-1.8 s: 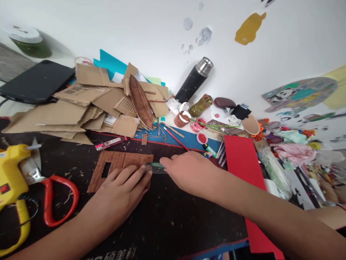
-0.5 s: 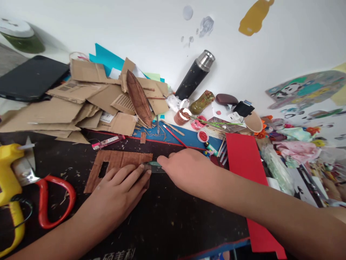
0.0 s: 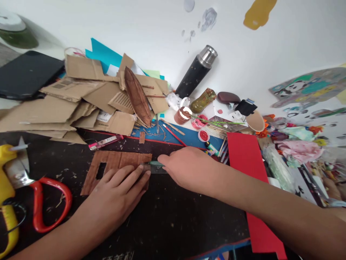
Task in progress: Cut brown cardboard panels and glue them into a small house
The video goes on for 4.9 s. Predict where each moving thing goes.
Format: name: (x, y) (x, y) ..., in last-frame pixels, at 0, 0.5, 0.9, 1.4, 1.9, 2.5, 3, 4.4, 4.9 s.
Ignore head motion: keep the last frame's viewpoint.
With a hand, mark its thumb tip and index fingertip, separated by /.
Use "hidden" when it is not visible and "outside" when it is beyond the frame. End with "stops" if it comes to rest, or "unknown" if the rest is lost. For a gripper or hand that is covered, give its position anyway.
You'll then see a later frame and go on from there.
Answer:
brown cardboard panel with window cutout: (117, 168) (116, 168) (116, 168) (116, 167) (116, 167) (116, 168) (117, 167) (126, 174) (132, 176)
green utility knife: (157, 163) (157, 165) (156, 165) (157, 165) (156, 164) (154, 165) (156, 163) (163, 168) (167, 170)
left hand: (140, 187)/(150, 175) (141, 186)/(151, 175) (141, 187)/(151, 175) (141, 187)/(150, 174) (141, 186)/(150, 174) (141, 187)/(151, 175) (140, 187)/(150, 175) (135, 187)/(139, 156) (142, 182)/(139, 154)
right hand: (169, 165)/(165, 164) (171, 166)/(166, 164) (171, 167)/(165, 166) (169, 166)/(166, 165) (167, 167)/(165, 166) (167, 167)/(162, 164) (172, 167)/(165, 164) (165, 176)/(164, 167) (169, 179)/(168, 169)

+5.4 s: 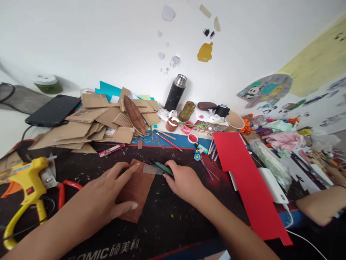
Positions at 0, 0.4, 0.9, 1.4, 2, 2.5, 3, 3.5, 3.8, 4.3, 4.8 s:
brown cardboard panel with window cutout: (134, 190) (139, 189) (140, 185) stops
green utility knife: (164, 169) (164, 167) (157, 169) (158, 169) (161, 169) (163, 168) (165, 169) (165, 169) (166, 169) stops
left hand: (131, 197)/(138, 164) (137, 209)/(144, 186) (145, 207)/(144, 184) (146, 192)/(147, 178) (146, 190)/(146, 177) (146, 192)/(148, 176) (145, 192)/(149, 174) (145, 191)/(148, 175) stops
right hand: (166, 175)/(166, 168) (165, 175)/(165, 167) (160, 175)/(159, 169) (159, 174)/(159, 169) (159, 174)/(159, 170) (161, 171)/(160, 170) (160, 171)/(158, 169) (160, 171)/(158, 169) (160, 171)/(158, 169) (161, 169)/(160, 167) (161, 172)/(160, 170)

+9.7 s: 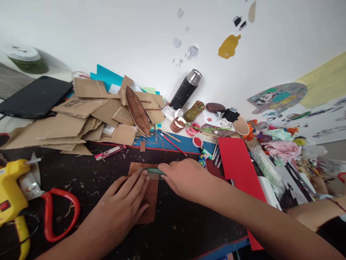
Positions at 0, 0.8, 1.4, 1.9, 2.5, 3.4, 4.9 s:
green utility knife: (156, 171) (155, 171) (158, 171) (160, 170) (153, 170) (158, 171) (163, 172)
right hand: (166, 175)/(164, 172) (168, 174)/(162, 171) (172, 176)/(166, 171) (171, 174)/(169, 172) (164, 174)/(161, 171) (172, 175)/(166, 171) (172, 175)/(171, 174)

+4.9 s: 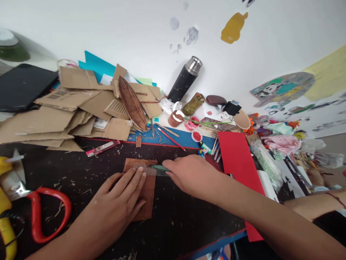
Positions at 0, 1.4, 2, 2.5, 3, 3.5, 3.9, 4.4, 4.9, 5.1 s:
green utility knife: (161, 168) (157, 168) (157, 168) (160, 168) (159, 167) (152, 167) (151, 166) (149, 167) (146, 165) (145, 166)
right hand: (169, 171)/(169, 170) (169, 171)/(166, 169) (172, 171)/(166, 168) (172, 171)/(169, 169) (169, 171)/(168, 168) (164, 170)/(160, 168) (162, 169)/(159, 167) (163, 168)/(159, 167) (161, 170)/(156, 167) (161, 170)/(155, 167)

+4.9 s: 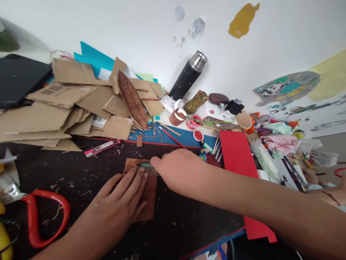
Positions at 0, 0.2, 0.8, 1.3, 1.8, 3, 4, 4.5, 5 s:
green utility knife: (148, 165) (146, 166) (151, 167) (155, 167) (161, 165) (151, 166) (151, 166) (153, 166) (156, 168)
right hand: (162, 171)/(157, 167) (162, 170)/(157, 167) (168, 171)/(160, 167) (172, 171)/(165, 167) (174, 170)/(170, 167) (165, 169)/(161, 167) (167, 169)/(161, 167) (170, 171)/(163, 167) (172, 172)/(165, 167)

